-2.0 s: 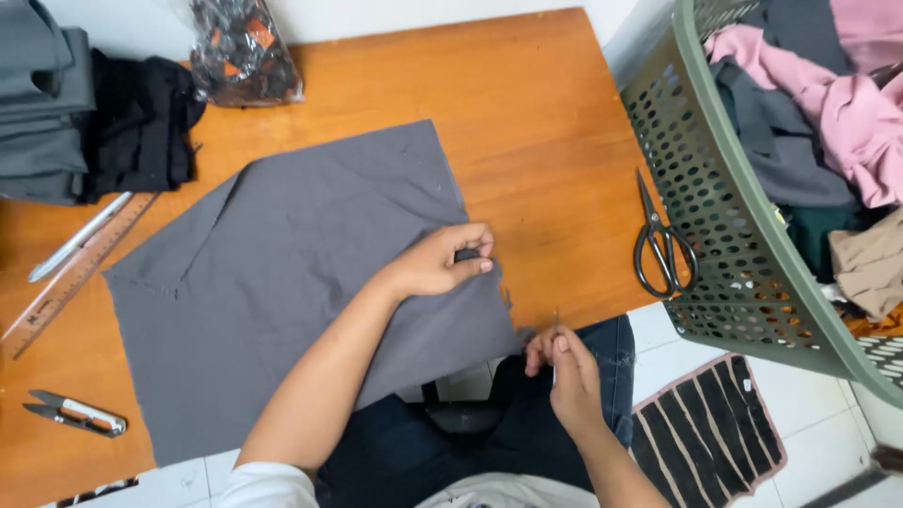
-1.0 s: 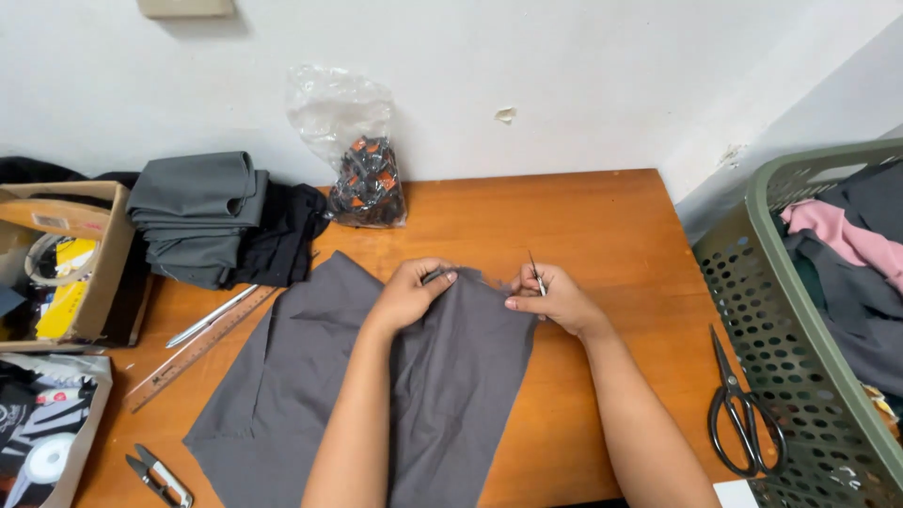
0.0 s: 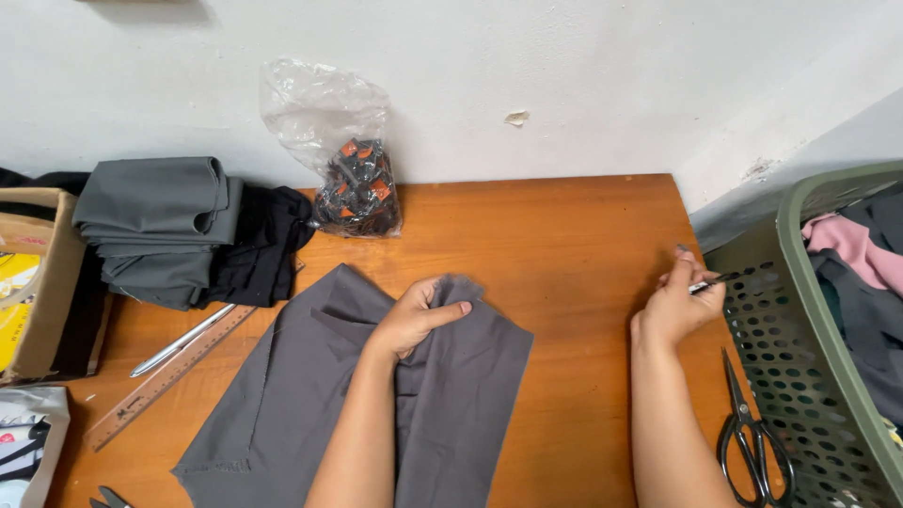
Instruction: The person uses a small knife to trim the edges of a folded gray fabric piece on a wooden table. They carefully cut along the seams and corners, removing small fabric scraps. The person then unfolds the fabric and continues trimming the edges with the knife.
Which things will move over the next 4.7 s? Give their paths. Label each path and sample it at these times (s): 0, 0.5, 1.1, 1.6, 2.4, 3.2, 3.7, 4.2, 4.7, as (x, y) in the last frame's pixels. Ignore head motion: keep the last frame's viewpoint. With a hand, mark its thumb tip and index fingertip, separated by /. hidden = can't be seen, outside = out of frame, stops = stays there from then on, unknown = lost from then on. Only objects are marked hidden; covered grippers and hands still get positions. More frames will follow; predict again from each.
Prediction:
gray fabric piece: (378, 398) (373, 395) (371, 384) (366, 386) (362, 390) stops
thread snips with black blades: (704, 285) (532, 275) (491, 294) (491, 301) stops
small jagged gray fabric scrap: (684, 254) (493, 246) stops
right hand: (683, 256)/(696, 283) (518, 277)/(517, 287) (497, 279)/(493, 309) (492, 285)/(499, 315) (487, 289)/(499, 319) stops

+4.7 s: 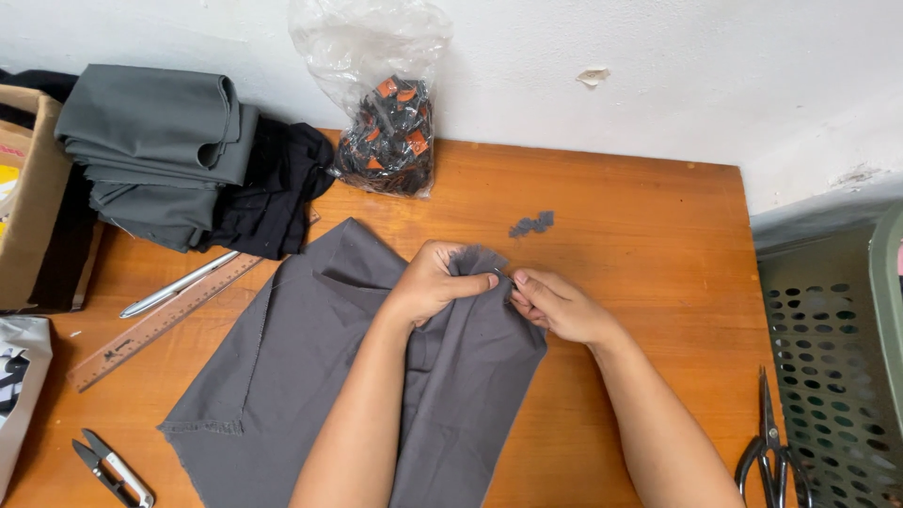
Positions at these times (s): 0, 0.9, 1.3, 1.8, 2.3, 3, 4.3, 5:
left hand: (498, 282)/(501, 267) (497, 287)/(497, 276) (499, 286)/(497, 275) (494, 277)/(492, 262) (496, 285)/(484, 259) (504, 292)/(494, 262) (500, 280)/(499, 266) (500, 282)/(493, 273)

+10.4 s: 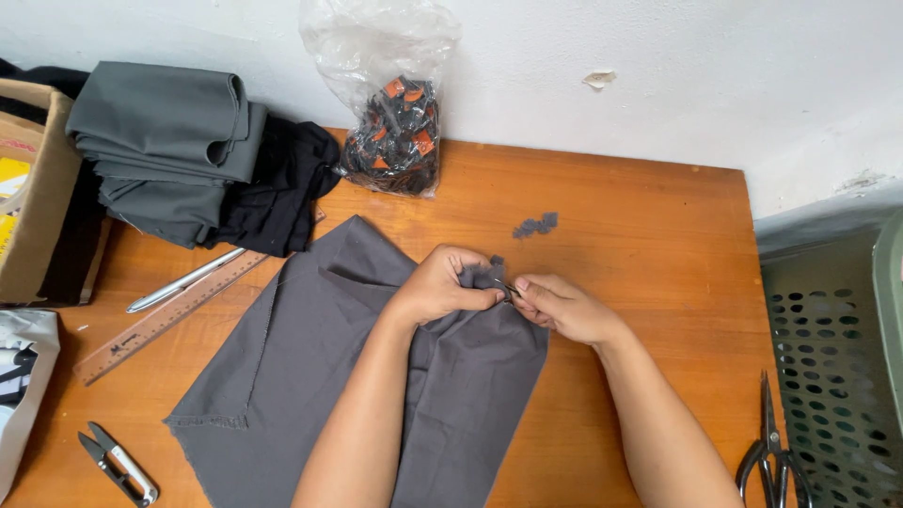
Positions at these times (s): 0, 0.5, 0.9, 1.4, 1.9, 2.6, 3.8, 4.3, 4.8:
gray fabric piece: (378, 371) (381, 370) (382, 374) (367, 384) (367, 404) (363, 381) (368, 384) stops
thread snips with black blades: (512, 289) (564, 268) (546, 276) (552, 290) (557, 317) (521, 307) (509, 295) stops
left hand: (506, 296)/(502, 290) (508, 298)/(505, 284) (500, 274)/(494, 259) (448, 273)/(451, 270) (480, 326)/(484, 281) (473, 304)/(473, 261) (475, 294)/(472, 251) stops
right hand: (518, 278)/(534, 309) (582, 237)/(553, 269) (508, 302)/(545, 289) (523, 328)/(550, 305) (516, 336)/(552, 329) (512, 280)/(526, 321) (504, 279)/(476, 299) (507, 280)/(481, 305) (511, 281)/(485, 303)

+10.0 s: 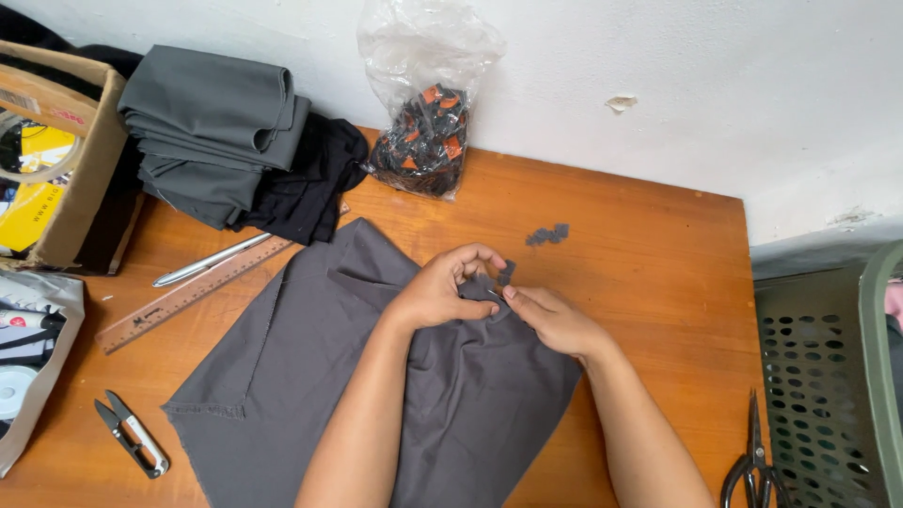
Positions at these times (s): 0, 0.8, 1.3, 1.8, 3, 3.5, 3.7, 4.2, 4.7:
thread snips with black blades: (508, 299) (548, 277) (562, 277) (572, 277) (528, 294) (524, 292) stops
left hand: (498, 309)/(506, 262) (496, 300)/(500, 246) (486, 265)/(483, 233) (499, 304)/(489, 300) (494, 301)/(472, 245) (491, 297)/(477, 246) (491, 296)/(477, 247) (494, 293)/(479, 239) (497, 298)/(501, 272)
right hand: (512, 284)/(491, 314) (508, 300)/(541, 291) (529, 308)/(564, 287) (534, 312)/(572, 290) (531, 269)/(529, 303) (520, 270)/(523, 307) (521, 276)/(518, 315) (526, 276)/(499, 307) (525, 275)/(497, 303)

